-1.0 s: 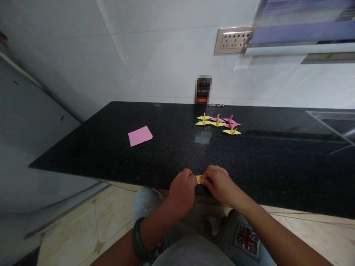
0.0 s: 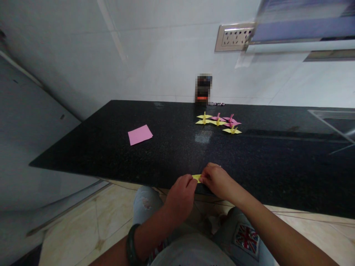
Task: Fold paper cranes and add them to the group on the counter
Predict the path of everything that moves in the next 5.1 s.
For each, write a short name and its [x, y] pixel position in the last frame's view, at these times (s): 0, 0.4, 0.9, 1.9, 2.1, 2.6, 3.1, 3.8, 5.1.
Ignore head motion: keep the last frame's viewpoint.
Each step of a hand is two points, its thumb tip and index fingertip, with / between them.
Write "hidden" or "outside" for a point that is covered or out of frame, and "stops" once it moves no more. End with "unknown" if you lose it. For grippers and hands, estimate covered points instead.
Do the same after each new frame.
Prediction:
yellow origami paper: [197, 178] [199, 179] [201, 178] [197, 179] [200, 188] [214, 190] [209, 190] [204, 184] [198, 175]
left hand: [195, 187]/[198, 183] [199, 193]/[200, 184] [200, 195]/[200, 184] [200, 198]/[202, 184] [201, 198]/[205, 187] [207, 193]/[211, 193] [208, 190]/[209, 186] [203, 186]/[203, 191] [200, 180]/[204, 184]
right hand: [203, 178]/[203, 180] [206, 176]/[205, 181] [205, 190]/[201, 182] [202, 200]/[198, 176] [208, 202]/[200, 183] [215, 195]/[217, 178] [212, 188]/[213, 197] [209, 181]/[208, 183] [205, 186]/[200, 181]

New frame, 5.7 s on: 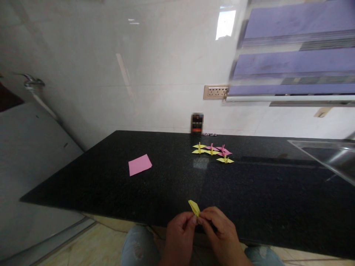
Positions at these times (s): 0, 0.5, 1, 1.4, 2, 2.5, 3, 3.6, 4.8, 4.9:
yellow origami paper: [196, 211] [197, 211] [203, 212] [207, 214] [208, 216] [207, 218] [203, 219] [201, 219] [200, 222] [199, 221]
left hand: [196, 217]/[202, 218] [198, 220]/[202, 222] [196, 217]/[199, 215] [200, 224]/[206, 224] [203, 227]/[204, 222] [201, 226]/[205, 226] [205, 223]/[207, 221] [204, 222]/[203, 221] [201, 220]/[203, 228] [201, 219]/[202, 229]
right hand: [203, 220]/[198, 220] [204, 221]/[199, 219] [205, 216]/[203, 218] [208, 219]/[207, 220] [209, 221]/[207, 220] [209, 222]/[207, 222] [206, 220]/[207, 222] [206, 221]/[206, 223] [203, 222]/[203, 227] [203, 221]/[204, 226]

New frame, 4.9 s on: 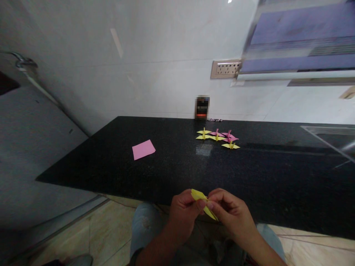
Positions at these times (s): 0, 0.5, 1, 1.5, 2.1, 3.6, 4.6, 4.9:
yellow origami paper: [204, 202] [200, 194] [199, 193] [197, 194] [198, 200] [200, 196] [203, 198] [203, 194]
left hand: [205, 201]/[207, 210] [203, 192]/[206, 197] [200, 190]/[203, 190] [205, 198]/[206, 198] [208, 204]/[206, 205] [200, 191]/[204, 199] [193, 180]/[197, 197] [208, 194]/[208, 200]
right hand: [209, 203]/[209, 207] [209, 203]/[208, 203] [212, 207]/[213, 213] [208, 205]/[207, 202] [210, 208]/[211, 214] [206, 202]/[206, 214] [209, 206]/[213, 217] [210, 203]/[210, 212]

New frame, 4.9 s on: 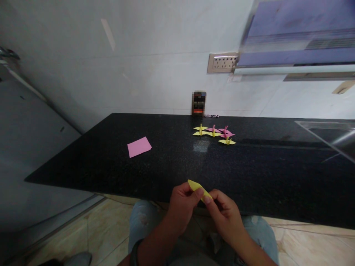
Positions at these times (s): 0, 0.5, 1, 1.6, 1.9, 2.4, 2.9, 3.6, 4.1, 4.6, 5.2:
yellow origami paper: [200, 190] [198, 190] [197, 191] [207, 194] [208, 195] [208, 198] [209, 199] [207, 198] [207, 198] [206, 191] [210, 192]
left hand: [205, 189]/[205, 196] [199, 187]/[199, 195] [199, 184]/[196, 193] [207, 196]/[206, 198] [207, 196]/[202, 189] [210, 199]/[208, 197] [207, 197]/[204, 189] [209, 198]/[209, 200] [207, 196]/[206, 202] [204, 191]/[206, 204] [205, 191]/[209, 193]
right hand: [206, 199]/[207, 207] [206, 198]/[206, 209] [204, 202]/[206, 214] [211, 194]/[212, 193] [211, 195]/[212, 195] [211, 196]/[211, 197] [215, 198]/[214, 199] [210, 200]/[210, 202] [209, 197]/[213, 205] [213, 192]/[210, 196] [213, 193]/[214, 199]

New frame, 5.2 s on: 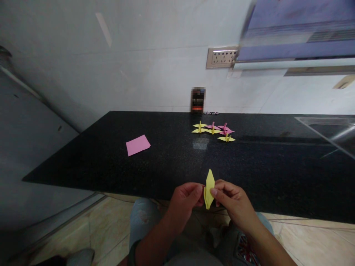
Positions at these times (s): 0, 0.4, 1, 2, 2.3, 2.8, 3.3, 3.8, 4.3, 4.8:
yellow origami paper: [209, 190] [207, 194] [208, 202] [208, 198] [207, 195] [207, 200] [205, 191] [204, 193] [208, 192] [207, 193]
left hand: [204, 188]/[208, 190] [208, 195]/[207, 195] [209, 201]/[206, 198] [206, 198]/[211, 198] [214, 204]/[213, 191] [205, 194]/[207, 203] [201, 186]/[202, 201] [200, 186]/[204, 200] [204, 196]/[205, 192] [206, 200]/[208, 198]
right hand: [212, 190]/[213, 197] [209, 196]/[207, 193] [209, 197]/[208, 199] [211, 199]/[207, 198] [212, 193]/[210, 196] [209, 191]/[212, 202] [208, 191]/[211, 205] [209, 196]/[206, 204] [211, 195]/[211, 201] [212, 200]/[208, 202]

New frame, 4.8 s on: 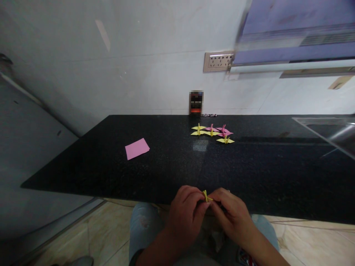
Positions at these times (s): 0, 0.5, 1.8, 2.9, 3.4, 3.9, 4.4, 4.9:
yellow origami paper: [206, 197] [206, 197] [207, 204] [206, 200] [206, 197] [203, 196] [202, 192] [203, 193]
left hand: [205, 204]/[207, 202] [201, 203]/[208, 204] [206, 202]/[200, 193] [210, 199]/[209, 202] [204, 196]/[201, 211] [201, 191]/[207, 200] [207, 197]/[196, 194] [205, 199]/[196, 196]
right hand: [211, 204]/[207, 205] [212, 202]/[206, 189] [208, 199]/[208, 204] [209, 196]/[209, 187] [203, 197]/[206, 203] [206, 191]/[204, 190] [207, 195]/[209, 198] [208, 196]/[208, 197]

